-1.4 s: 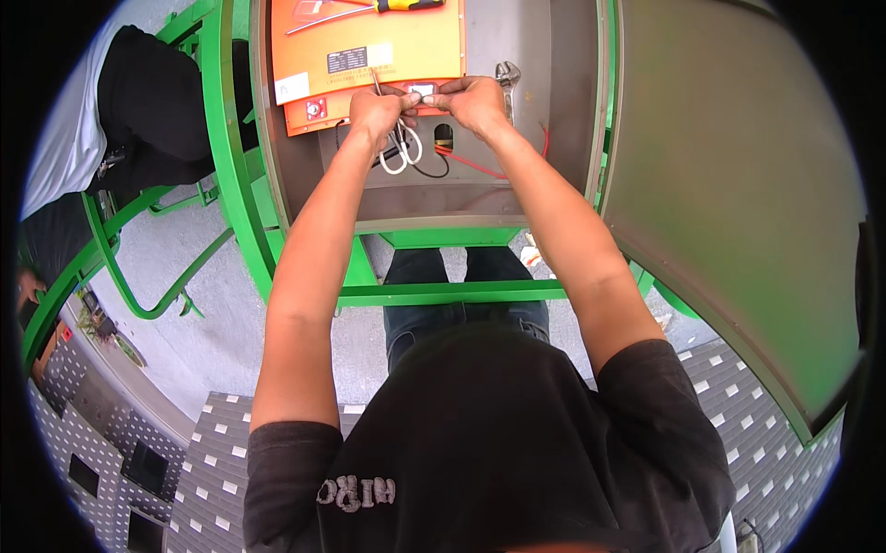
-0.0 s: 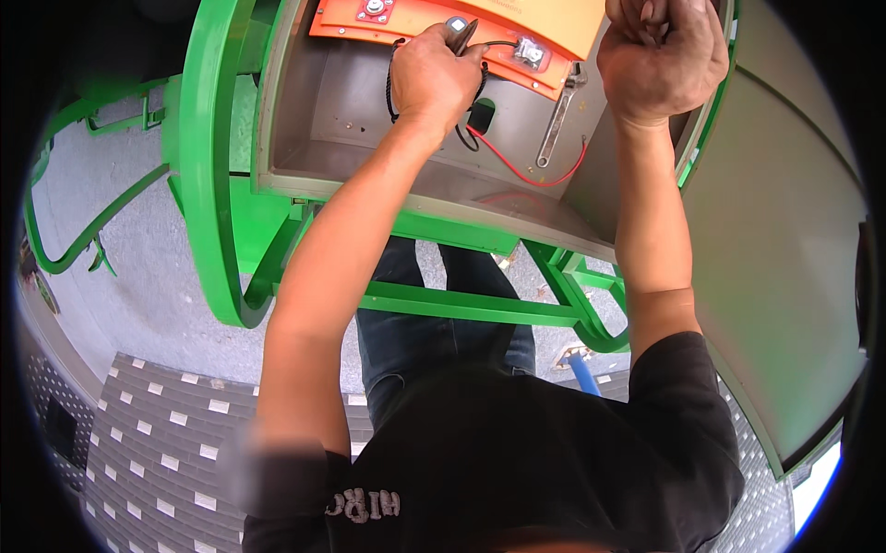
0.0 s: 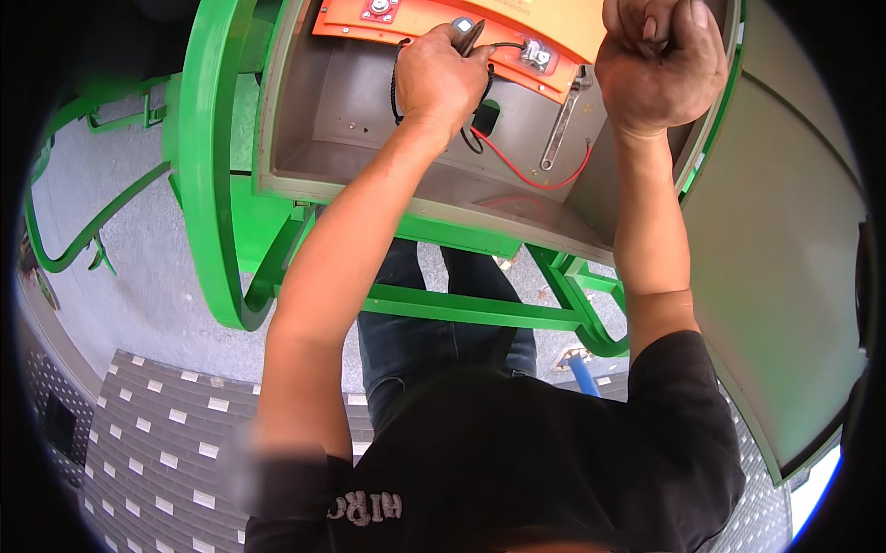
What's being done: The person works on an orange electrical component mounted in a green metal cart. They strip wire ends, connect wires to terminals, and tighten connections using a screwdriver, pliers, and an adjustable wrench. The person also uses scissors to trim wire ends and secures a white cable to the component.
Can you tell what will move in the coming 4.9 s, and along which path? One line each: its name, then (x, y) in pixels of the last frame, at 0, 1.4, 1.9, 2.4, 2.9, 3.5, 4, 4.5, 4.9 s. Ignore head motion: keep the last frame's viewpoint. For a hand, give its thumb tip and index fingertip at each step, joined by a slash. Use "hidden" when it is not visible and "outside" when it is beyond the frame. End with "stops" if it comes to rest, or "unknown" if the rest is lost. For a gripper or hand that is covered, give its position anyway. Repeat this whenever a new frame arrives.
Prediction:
white-handled scissors: (467, 40) (498, 52) (481, 56) (467, 85) (458, 81) (458, 76) (467, 73) (463, 65) (473, 59)
left hand: (492, 49)/(464, 52) (509, 59)/(505, 46) (517, 58)/(503, 62) (518, 66)/(511, 70) (501, 75)/(494, 65) (497, 75)/(492, 61) (508, 72)/(498, 58) (508, 61)/(496, 55) (516, 64)/(515, 36)
right hand: outside/(622, 19) (543, 75)/(564, 63) (534, 78)/(561, 59) (541, 83)/(564, 58) (533, 87)/(556, 61) (533, 86)/(557, 59) (540, 84)/(563, 59) (538, 82)/(566, 60) (535, 77)/(565, 57)

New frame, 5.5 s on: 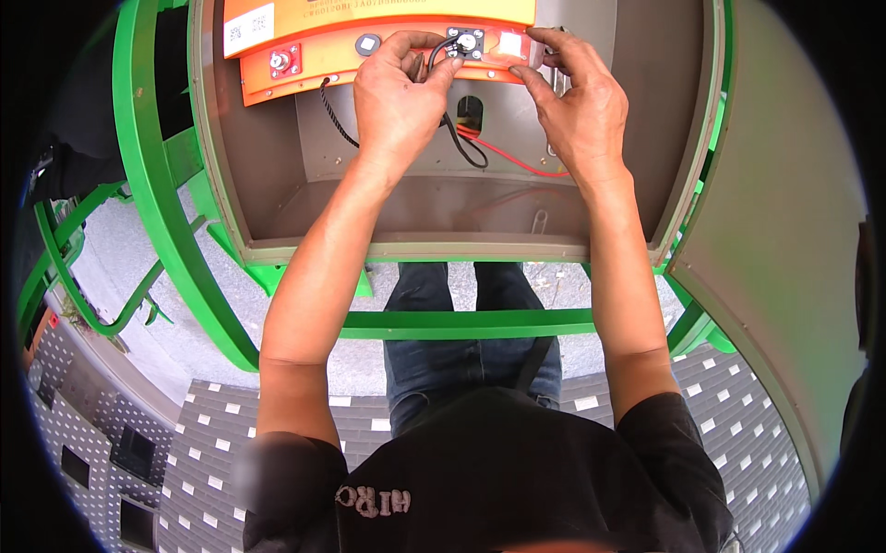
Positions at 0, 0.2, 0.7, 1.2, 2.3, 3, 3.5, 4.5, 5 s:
clear plastic terminal cover: (512, 46) (513, 45) (491, 42) (481, 43) (483, 45) (479, 49) (478, 50) (450, 41) (457, 44)
left hand: (456, 62)/(441, 50) (454, 59)/(440, 50) (445, 57)/(438, 54) (444, 53)/(437, 49) (483, 62)/(454, 60) (465, 59)/(445, 57) (466, 60)/(448, 58) (442, 46)/(419, 34) (441, 38)/(431, 35)
right hand: (518, 70)/(534, 33) (520, 69)/(534, 30) (503, 68)/(518, 31) (493, 67)/(504, 28) (512, 71)/(501, 36) (486, 78)/(520, 68) (486, 69)/(519, 66) (464, 63)/(481, 47) (479, 64)/(493, 49)

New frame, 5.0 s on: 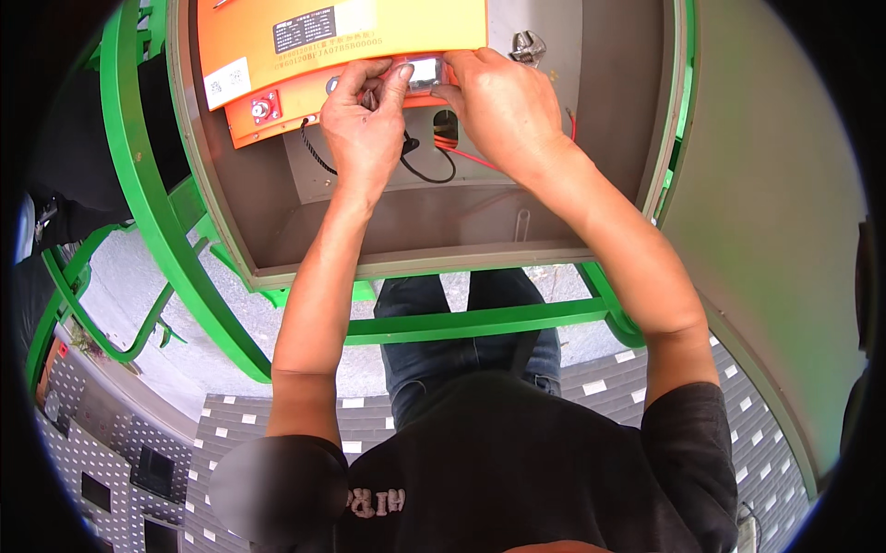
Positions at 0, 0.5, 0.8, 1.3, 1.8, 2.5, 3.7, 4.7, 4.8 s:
white-handled scissors: hidden hidden hidden hidden hidden hidden (282, 276) (580, 192) (598, 165)
left hand: (407, 69)/(397, 65) (421, 72)/(401, 69) (412, 71)/(407, 68) (409, 69)/(394, 62) (394, 86)/(397, 56) (391, 89)/(394, 70) (264, 173)/(272, 163) (264, 113)/(251, 107) (266, 108)/(258, 102)
right hand: (444, 89)/(457, 73) (474, 77)/(484, 71) (460, 83)/(469, 79) (440, 84)/(456, 79) outside/(430, 16) (339, 21)/(348, 49) (428, 88)/(436, 64) (560, 198)/(567, 198) (581, 172)/(591, 168)

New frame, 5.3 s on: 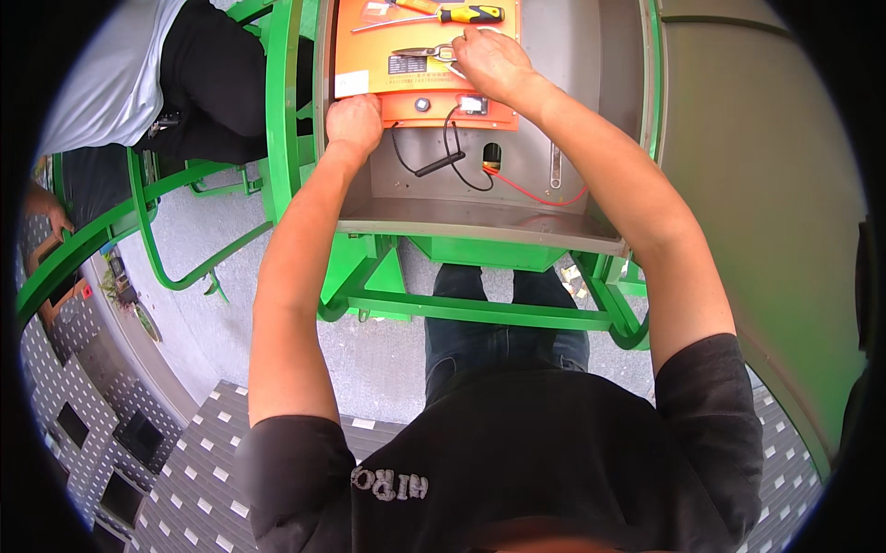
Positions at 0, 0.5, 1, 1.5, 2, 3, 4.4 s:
adjustable wrench: (555, 159) (557, 136) (569, 132) (423, 198) (378, 173) (394, 163) (576, 235)
left hand: (368, 110)/(366, 111) (372, 110)/(363, 114) (406, 226)/(400, 230) (386, 144)/(400, 154) (376, 123)/(391, 126) (385, 118)/(393, 118) (388, 107)/(369, 101)
right hand: (468, 62)/(468, 54) (553, 131)/(570, 134) (560, 120)/(559, 129) (423, 174)/(412, 192) (379, 147)/(368, 164) (387, 146)/(389, 166) (568, 213)/(553, 225)

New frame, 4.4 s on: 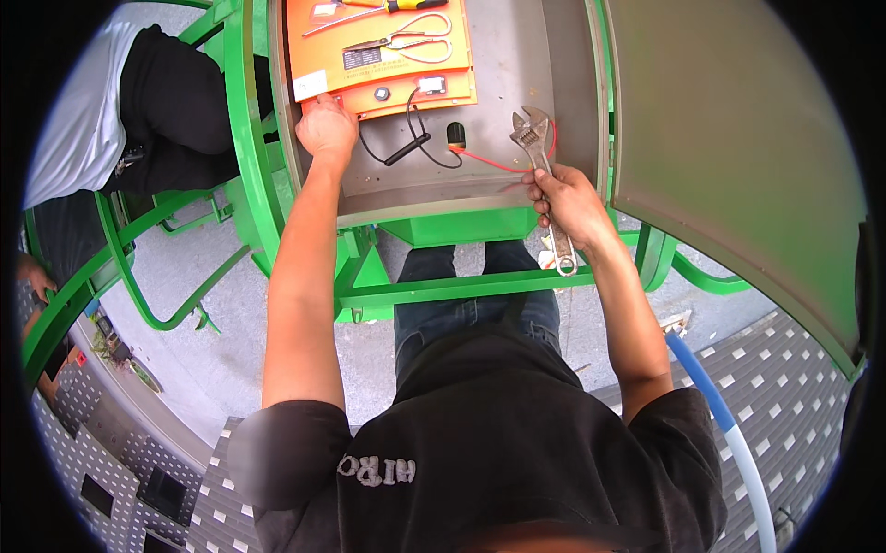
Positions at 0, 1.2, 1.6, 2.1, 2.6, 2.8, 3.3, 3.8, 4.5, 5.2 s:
white-handled scissors: (395, 43) (395, 43) (395, 43) (395, 43) (395, 43) (395, 43) (395, 43) (412, 49) (472, 112) (511, 209)
red wire: (509, 169) (509, 169) (509, 169) (509, 169) (493, 158) (503, 159) (452, 184) (397, 193) (423, 200) (505, 197)
left hand: (346, 105)/(327, 103) (331, 103)/(318, 114) (336, 94)/(316, 106) (332, 102)/(316, 111) (356, 115)/(331, 120) (439, 167)/(429, 156) (470, 177)/(472, 170) (415, 182)/(422, 170) (417, 175)/(426, 160) (484, 183)/(485, 177)
right hand: (536, 169)/(523, 183) outside outside (515, 155)/(515, 152) (506, 168)/(506, 165) (525, 168)/(523, 166) (483, 173)/(488, 160) (424, 40)/(432, 27) (477, 143)/(477, 125) (493, 241)/(529, 229)

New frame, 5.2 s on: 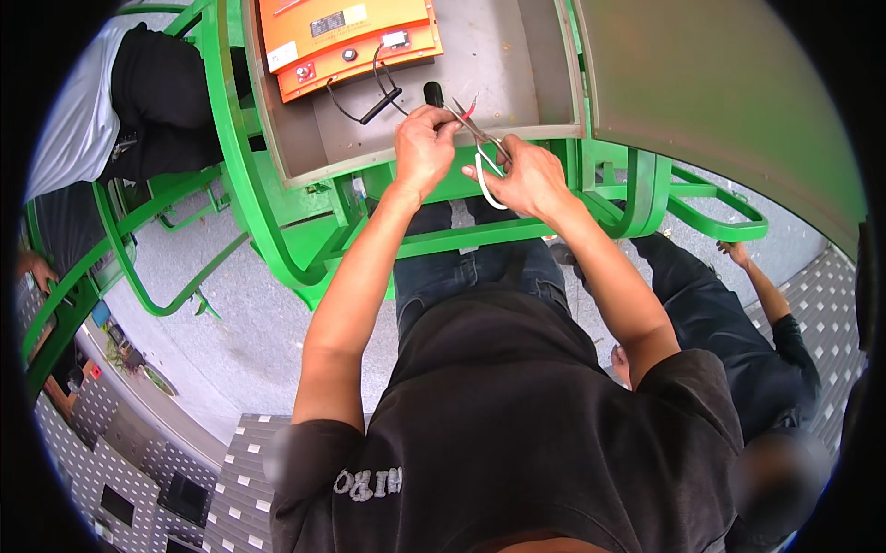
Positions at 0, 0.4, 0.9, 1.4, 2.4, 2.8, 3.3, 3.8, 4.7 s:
white-handled scissors: (482, 142) (484, 140) (484, 136) (484, 127) (463, 109) (458, 104) (457, 97) (457, 93) (481, 100)
red wire: (464, 118) (466, 117) (468, 115) (469, 110) (435, 87) (434, 89) (429, 86) (430, 85) (442, 80)
left hand: (453, 123)/(454, 117) (459, 122)/(457, 117) (461, 121)/(461, 117) (465, 114)/(461, 113) (431, 99)/(434, 98) (428, 97)/(436, 98) (425, 93)/(436, 98) (426, 93)/(439, 98) (442, 87)/(445, 82)
right hand: (466, 177)/(507, 166) (463, 168)/(505, 163) (468, 156)/(506, 156) (489, 149)/(506, 146) (468, 121)/(483, 113) (464, 111)/(473, 97) (460, 103)/(470, 90) (462, 96)/(470, 86) (477, 117)/(502, 123)

